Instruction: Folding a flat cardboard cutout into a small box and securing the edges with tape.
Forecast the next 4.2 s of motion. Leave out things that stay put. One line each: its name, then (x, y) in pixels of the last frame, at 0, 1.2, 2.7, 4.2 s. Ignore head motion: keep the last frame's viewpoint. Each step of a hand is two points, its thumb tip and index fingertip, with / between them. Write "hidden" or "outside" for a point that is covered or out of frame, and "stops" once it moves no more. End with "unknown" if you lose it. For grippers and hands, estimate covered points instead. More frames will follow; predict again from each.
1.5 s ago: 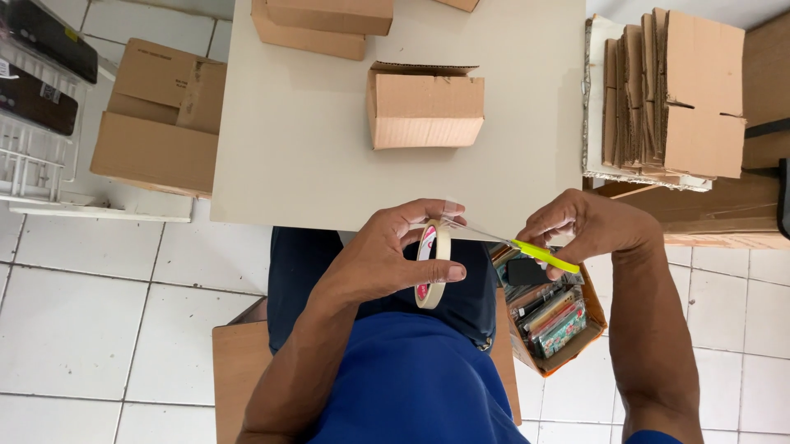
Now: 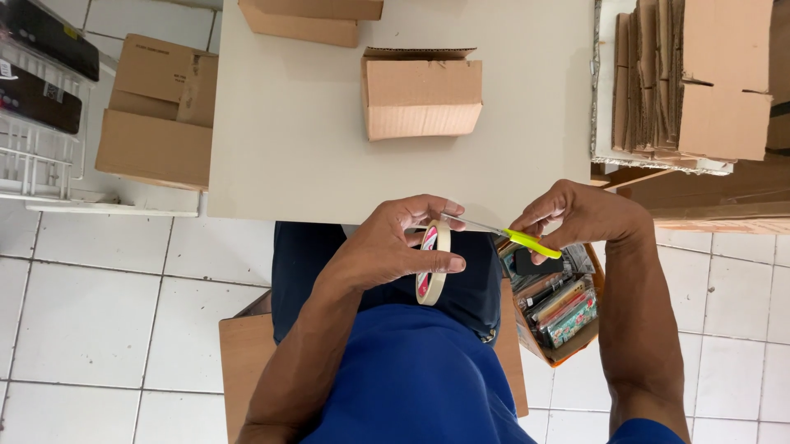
roll of clear tape: (432, 263) (435, 261) (446, 230) (475, 215)
yellow-handled scissors: (510, 234) (521, 179) stops
left hand: (460, 265)/(465, 219) (462, 277)/(468, 213) (481, 251)/(455, 162) (434, 187)/(441, 172)
right hand: (531, 255)/(508, 238) (533, 199)/(537, 195) (450, 273)/(478, 228) (460, 252)/(487, 236)

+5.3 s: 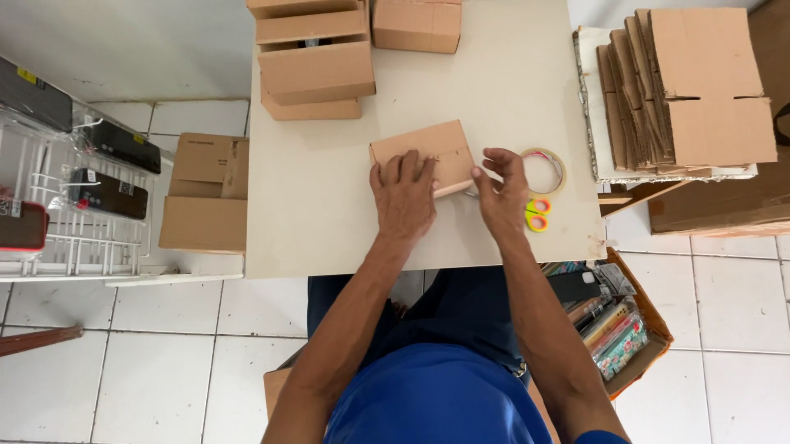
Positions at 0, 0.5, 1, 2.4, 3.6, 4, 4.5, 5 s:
small cardboard box: (422, 160) (425, 172) (437, 189) stops
left hand: (433, 181)/(432, 162) (420, 192)/(415, 168) (436, 224)/(426, 191) (447, 223)/(440, 191) (434, 219)/(436, 179) (436, 221)/(440, 181) (457, 200)/(439, 182) (458, 202)/(439, 184)
right hand: (474, 169)/(491, 152) (459, 162)/(476, 133) (462, 152)/(477, 131) (477, 147)/(471, 147) (473, 150)/(466, 150) (466, 139)/(463, 142) (459, 135)/(458, 140) (461, 134)/(460, 141)

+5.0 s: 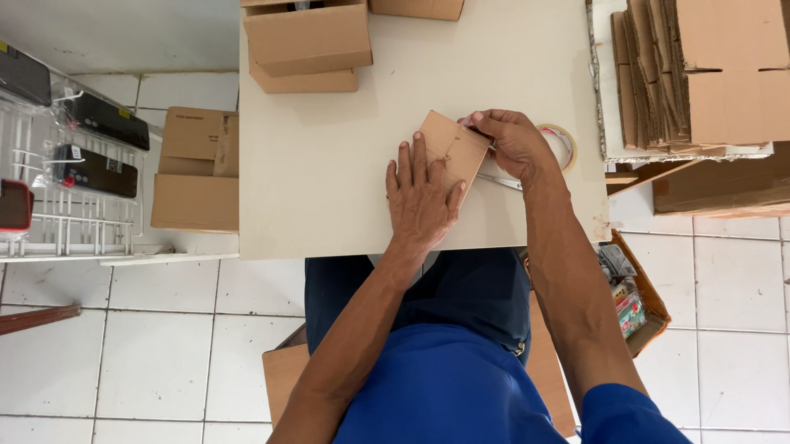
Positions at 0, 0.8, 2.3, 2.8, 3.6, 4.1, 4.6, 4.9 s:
left hand: (462, 184)/(442, 165) (463, 183)/(442, 163) (466, 179)/(453, 151) (466, 180)/(456, 136) stops
right hand: (466, 112)/(465, 119) (463, 117)/(463, 120) (454, 125)/(458, 128) (453, 122)/(455, 125) (458, 125)/(459, 130) (462, 126)/(463, 125) (460, 126)/(457, 130) (477, 111)/(472, 105)

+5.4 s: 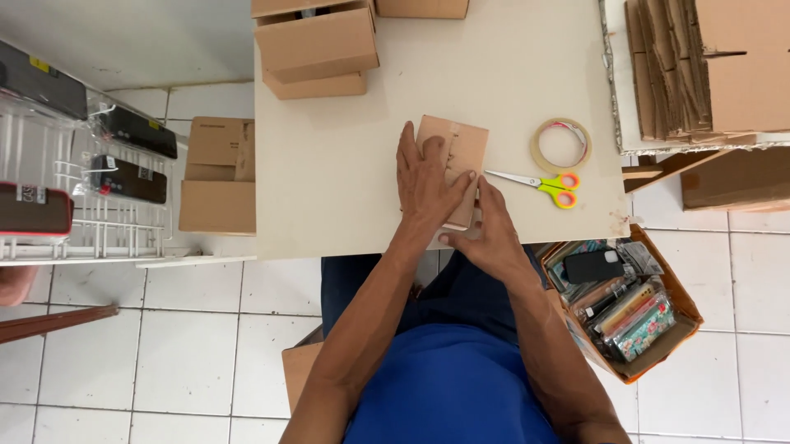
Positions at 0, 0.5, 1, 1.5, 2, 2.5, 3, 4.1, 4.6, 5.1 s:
small cardboard box: (447, 171) (431, 162) (417, 146) (422, 141) stops
roll of clear tape: (560, 146) (560, 146) (560, 143) (554, 138) (521, 183) (511, 186) (489, 185) (488, 188) stops
left hand: (471, 173)/(440, 139) (464, 217)/(443, 171) (453, 191)/(439, 156) (460, 179)/(441, 149) (462, 175)/(447, 148) (460, 167)/(457, 149) (467, 157)/(479, 155) (472, 161)/(474, 153) (474, 165)/(471, 168) (471, 160)/(466, 167)
right hand: (436, 237)/(478, 178) (474, 206)/(460, 143) (539, 153)/(537, 137) (540, 164)/(540, 152) (551, 204)/(542, 190) (518, 206)/(518, 191) (475, 209)/(481, 198) (478, 209)/(482, 198) (475, 211)/(478, 201) (471, 203)/(476, 182)

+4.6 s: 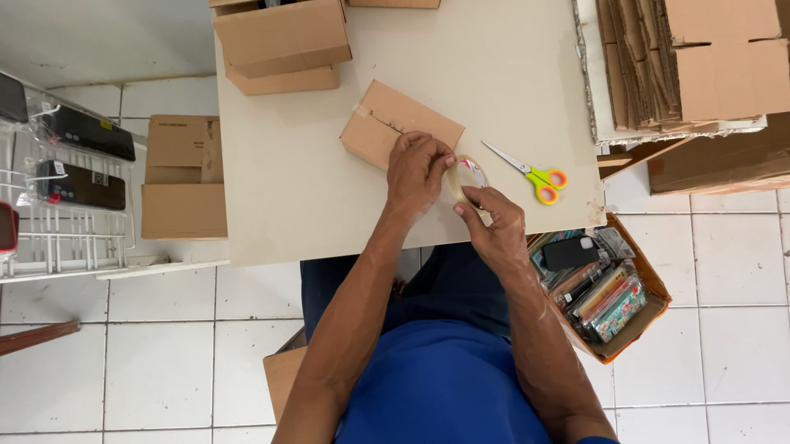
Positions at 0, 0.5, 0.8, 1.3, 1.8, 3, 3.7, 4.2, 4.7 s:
small cardboard box: (401, 130) (403, 131) (404, 132) (403, 133) (403, 133) (405, 132) (404, 175) (419, 210) (422, 212)
roll of clear tape: (467, 181) (467, 183) (474, 187) hidden hidden hidden hidden (464, 136) (465, 136)
left hand: (454, 156)/(451, 159) (450, 151)/(446, 158) (450, 152)/(448, 160) (449, 150)/(446, 155) (442, 155)/(444, 155) (439, 152)/(427, 124) (438, 167)/(430, 128) (438, 172)/(442, 157) (442, 177)/(441, 159)
right hand: (457, 203)/(459, 193) (452, 195)/(457, 174) (455, 175)/(462, 166) (463, 167)/(464, 167) (460, 165)/(460, 166) (459, 161)/(461, 160) (460, 157)/(456, 150) (456, 157)/(454, 153) (482, 163)/(474, 154)

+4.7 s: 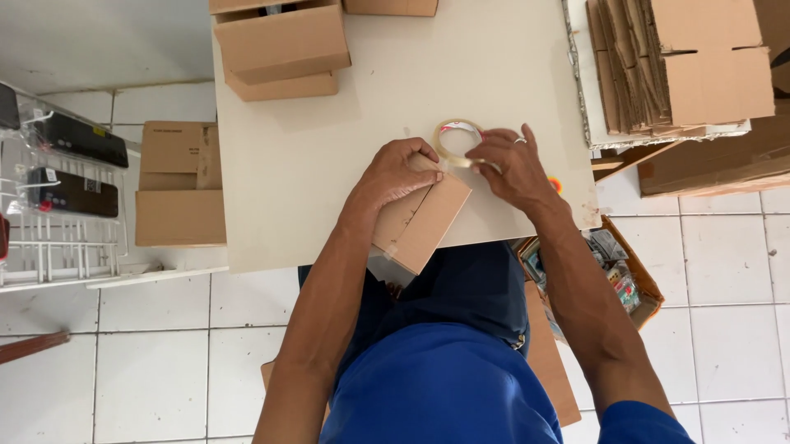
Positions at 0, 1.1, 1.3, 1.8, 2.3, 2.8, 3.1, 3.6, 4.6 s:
small cardboard box: (418, 218) (424, 226) (427, 225) (434, 225) stops
roll of clear tape: (459, 143) (452, 134) (450, 141) (450, 126) stops
yellow-handled scissors: (553, 185) (553, 185) (553, 185) (553, 185) (522, 174) (527, 169) (531, 164) (514, 176) (489, 167)
left hand: (438, 183)/(436, 165) (442, 186)/(453, 167) (443, 184)/(454, 165) (444, 188)/(453, 162) (446, 186)/(450, 161) stops
right hand: (477, 169)/(469, 161) (488, 139)/(452, 145) (484, 138)/(448, 142) (513, 152)/(521, 128) (543, 184)/(533, 174) (551, 177)/(543, 166) (550, 180)/(545, 162) (527, 191)/(534, 160) (516, 170)/(508, 155)

